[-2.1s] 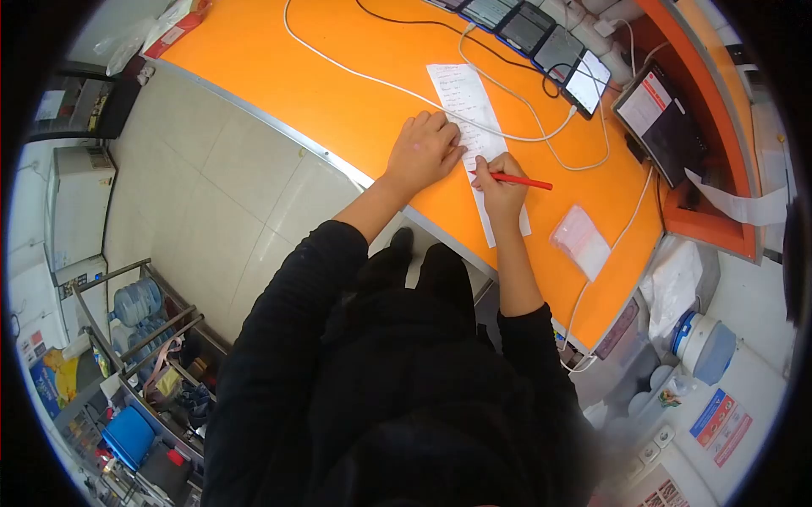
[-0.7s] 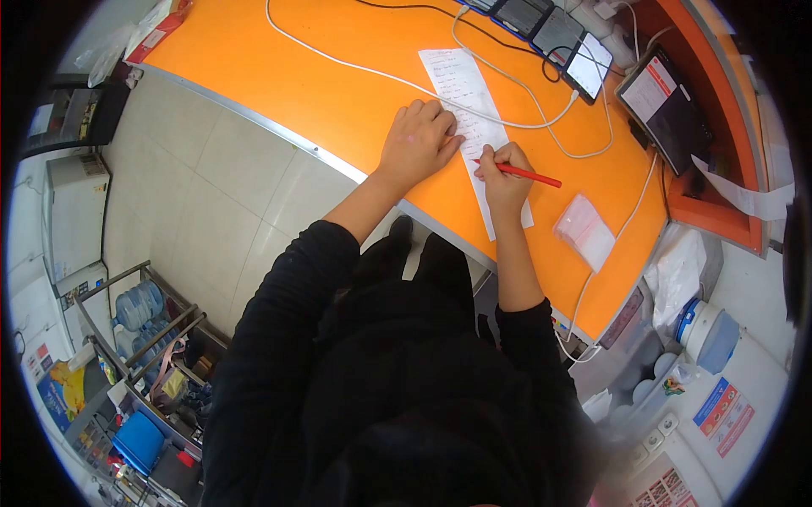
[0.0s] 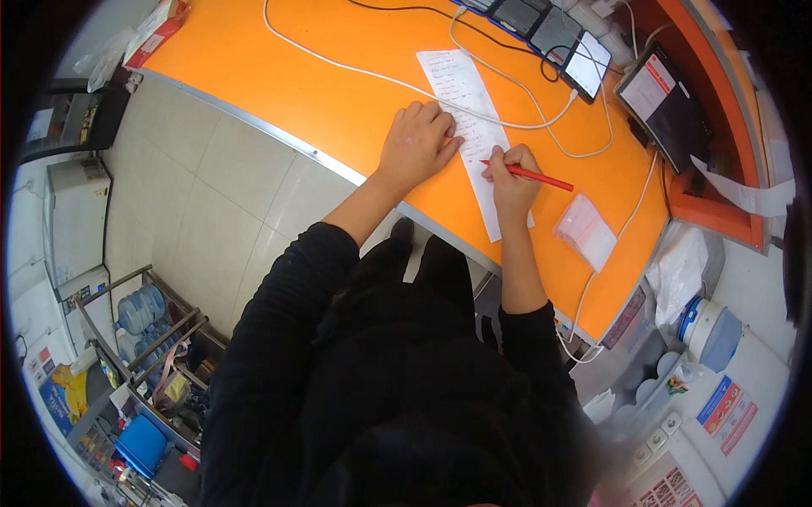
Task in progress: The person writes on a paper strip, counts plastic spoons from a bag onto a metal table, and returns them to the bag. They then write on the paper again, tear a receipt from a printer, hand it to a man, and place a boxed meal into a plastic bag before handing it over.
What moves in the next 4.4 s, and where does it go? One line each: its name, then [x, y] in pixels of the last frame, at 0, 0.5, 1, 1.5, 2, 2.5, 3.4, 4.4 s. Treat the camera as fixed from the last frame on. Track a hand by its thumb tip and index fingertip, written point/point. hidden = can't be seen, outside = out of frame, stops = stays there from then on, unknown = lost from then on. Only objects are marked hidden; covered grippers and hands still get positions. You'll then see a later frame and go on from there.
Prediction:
clear plastic bag with blue label: hidden hidden hidden hidden hidden hidden [694, 392] [682, 377]
left hand: [459, 140]/[446, 136] [459, 140]/[446, 136] [459, 140]/[447, 134] [459, 141]/[446, 135] [459, 142]/[447, 135] [459, 142]/[447, 135] [437, 130]/[426, 123] [500, 202]/[516, 188]
right hand: [487, 149]/[499, 169] [490, 148]/[500, 168] [491, 149]/[503, 168] [493, 150]/[504, 168] [498, 146]/[506, 166] [499, 146]/[507, 166] [685, 379]/[684, 378] [694, 388]/[690, 385]

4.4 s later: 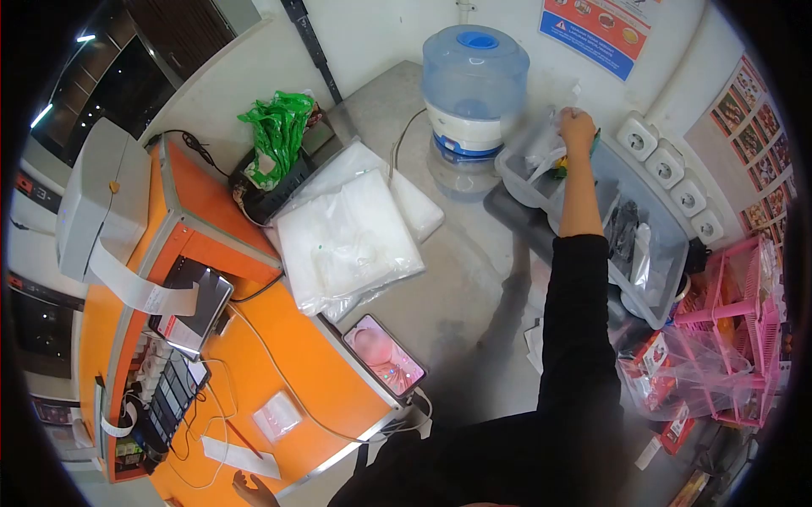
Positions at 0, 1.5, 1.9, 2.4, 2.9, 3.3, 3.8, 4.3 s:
clear plastic bag with blue label: [548, 142] [361, 490] [485, 449] [517, 445] [514, 448] [511, 460] [539, 437] [543, 435]
left hand: [249, 477]/[238, 472] [349, 498]/[347, 471] [463, 466]/[460, 441] [491, 450]/[486, 419] [474, 454]/[470, 423] [480, 472]/[473, 436] [551, 431]/[524, 419] [549, 438]/[527, 413]
right hand: [566, 107]/[563, 115] outside/[434, 500] [537, 445]/[546, 429] [573, 456]/[569, 439] [574, 462]/[589, 438] [578, 458]/[588, 443] [561, 428]/[553, 432] [593, 434]/[592, 432]

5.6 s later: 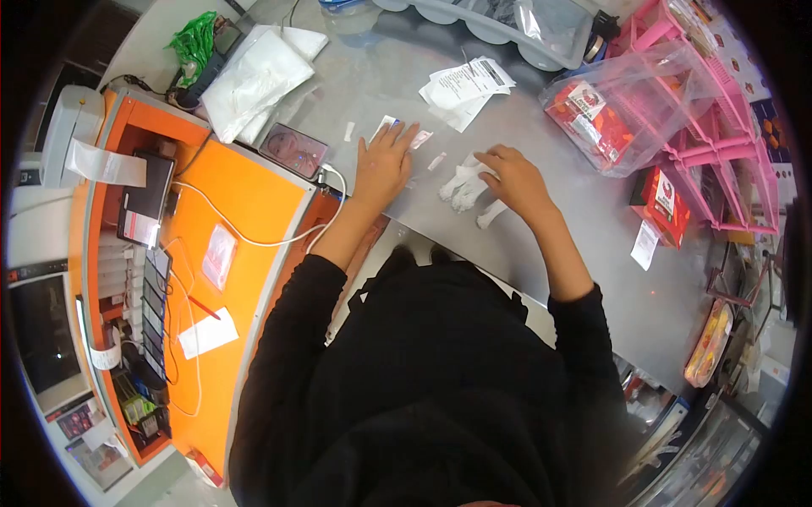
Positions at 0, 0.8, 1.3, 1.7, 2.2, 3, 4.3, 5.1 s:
clear plastic bag with blue label: [396, 137] [409, 123] [422, 117] [429, 124] [434, 123] [434, 125] [424, 125] [423, 125]
bundle of white plastic spoons: [490, 214] [490, 214] [490, 214] [490, 214] [490, 214] [490, 214] hidden [524, 135]
bundle of white plastic spoons: hidden hidden [481, 188] [481, 188] [481, 188] [481, 188] [481, 188] [512, 150]
small bundle of white plastic spoons: hidden hidden [496, 123] [422, 129] [414, 126] [410, 124] hidden hidden
bundle of white plastic spoons: hidden hidden hidden hidden [517, 128] [521, 148] [409, 134] [411, 135]
left hand: [407, 154]/[414, 125] [407, 140]/[415, 115] [394, 114]/[404, 93] [403, 110]/[412, 91] [405, 108]/[414, 90] [405, 109]/[412, 92] [391, 107]/[396, 92] [391, 110]/[402, 92]
right hand: [489, 175]/[486, 166] [438, 129]/[436, 136] [499, 146]/[502, 141] [468, 125]/[465, 110] [525, 152]/[523, 137] [524, 168]/[524, 158] [492, 174]/[481, 169] [550, 145]/[546, 133]

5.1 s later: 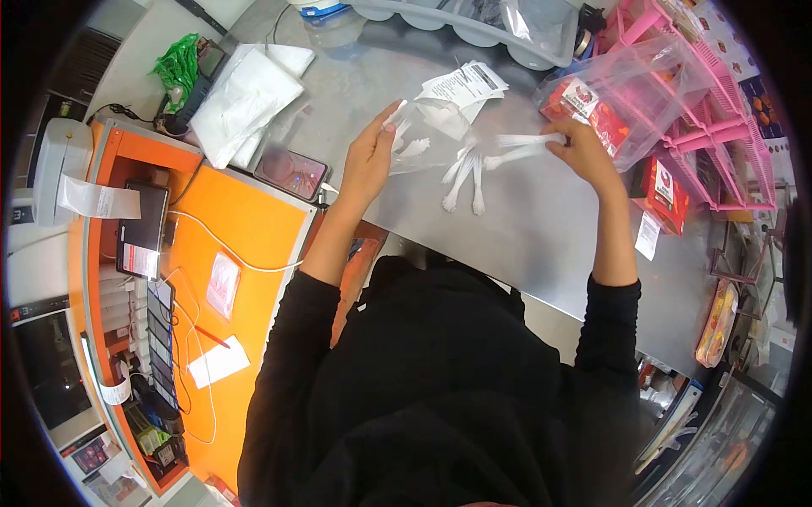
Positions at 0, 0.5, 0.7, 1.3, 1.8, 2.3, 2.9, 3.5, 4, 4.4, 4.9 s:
clear plastic bag with blue label: [421, 137] [411, 153] [411, 153] [411, 153] [425, 149] [412, 146] [394, 147] [390, 147] [388, 147] [382, 149] [378, 147]
bundle of white plastic spoons: [523, 139] [532, 164] [537, 167] [562, 152] [464, 159] hidden hidden hidden hidden hidden hidden
bundle of white plastic spoons: [514, 156] [529, 170] [535, 173] [529, 170] [521, 165] [513, 161] hidden hidden hidden hidden hidden
bundle of white plastic spoons: [478, 185] [478, 185] [478, 185] [478, 185] [478, 185] [478, 185] [478, 188] [386, 137] hidden hidden hidden
bundle of white plastic spoons: [457, 185] [457, 185] [457, 185] [457, 185] [457, 185] [457, 185] [457, 185] [457, 185] [436, 112] hidden hidden
left hand: [390, 126]/[399, 105] [505, 181]/[508, 161] [512, 167]/[509, 166] [515, 170]/[518, 144] [430, 158]/[427, 136] [389, 125]/[398, 111] [368, 121]/[378, 107] [357, 117]/[364, 104] [354, 118]/[362, 106] [342, 118]/[356, 107] [347, 126]/[360, 106]
right hand: [551, 148]/[546, 136] [545, 177]/[546, 168] [546, 175]/[548, 169] [570, 170]/[562, 170] [487, 171]/[482, 158] [527, 168]/[526, 159] [493, 193]/[482, 188] [468, 160]/[461, 152] [424, 131]/[417, 114] [469, 151]/[458, 144] [396, 117]/[382, 107]

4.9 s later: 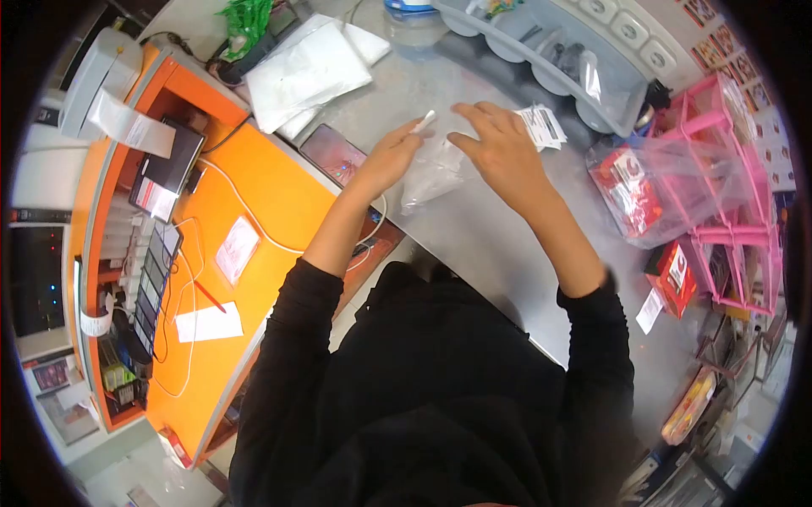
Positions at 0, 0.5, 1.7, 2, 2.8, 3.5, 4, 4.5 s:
red pen: [209, 297] [209, 297] [196, 308] [198, 307] [200, 305] [202, 303] [203, 302] [200, 291]
clear plastic bag with blue label: [434, 162] [463, 168] stops
left hand: [420, 137]/[435, 120] [323, 243]/[294, 202] [230, 364]/[207, 348] [228, 361]/[209, 348] stops
right hand: [473, 147]/[463, 133] [444, 125]/[424, 120] [196, 322]/[199, 319] [198, 320]/[202, 319] [200, 319]/[203, 318] [200, 318]/[204, 317] [200, 316]/[204, 315] [202, 312]/[202, 310]

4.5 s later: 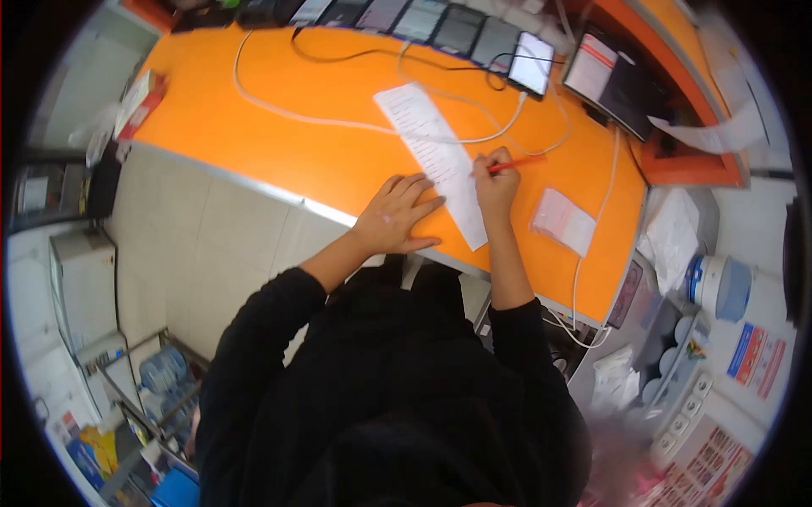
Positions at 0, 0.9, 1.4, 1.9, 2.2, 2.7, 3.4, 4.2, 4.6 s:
red pen: [510, 165] [531, 188] stops
clear plastic bag with blue label: [618, 386] [627, 398] [632, 412] [641, 407] [643, 396] [640, 392] [634, 388] [620, 401] [623, 401]
left hand: [437, 239]/[440, 198] [639, 361]/[663, 346] [646, 408]/[646, 408] [650, 395]/[649, 393] [649, 387]/[648, 383] [646, 383]/[645, 378] [645, 383]/[642, 378] [632, 383]/[630, 379] [635, 385]/[633, 383]
right hand: [473, 163]/[482, 169] [637, 414]/[635, 413] [621, 440]/[625, 440] [636, 436]/[638, 439] [643, 427]/[645, 430] [645, 421]/[650, 421] [649, 410]/[651, 407] [640, 421]/[641, 420] [638, 418]/[639, 416]

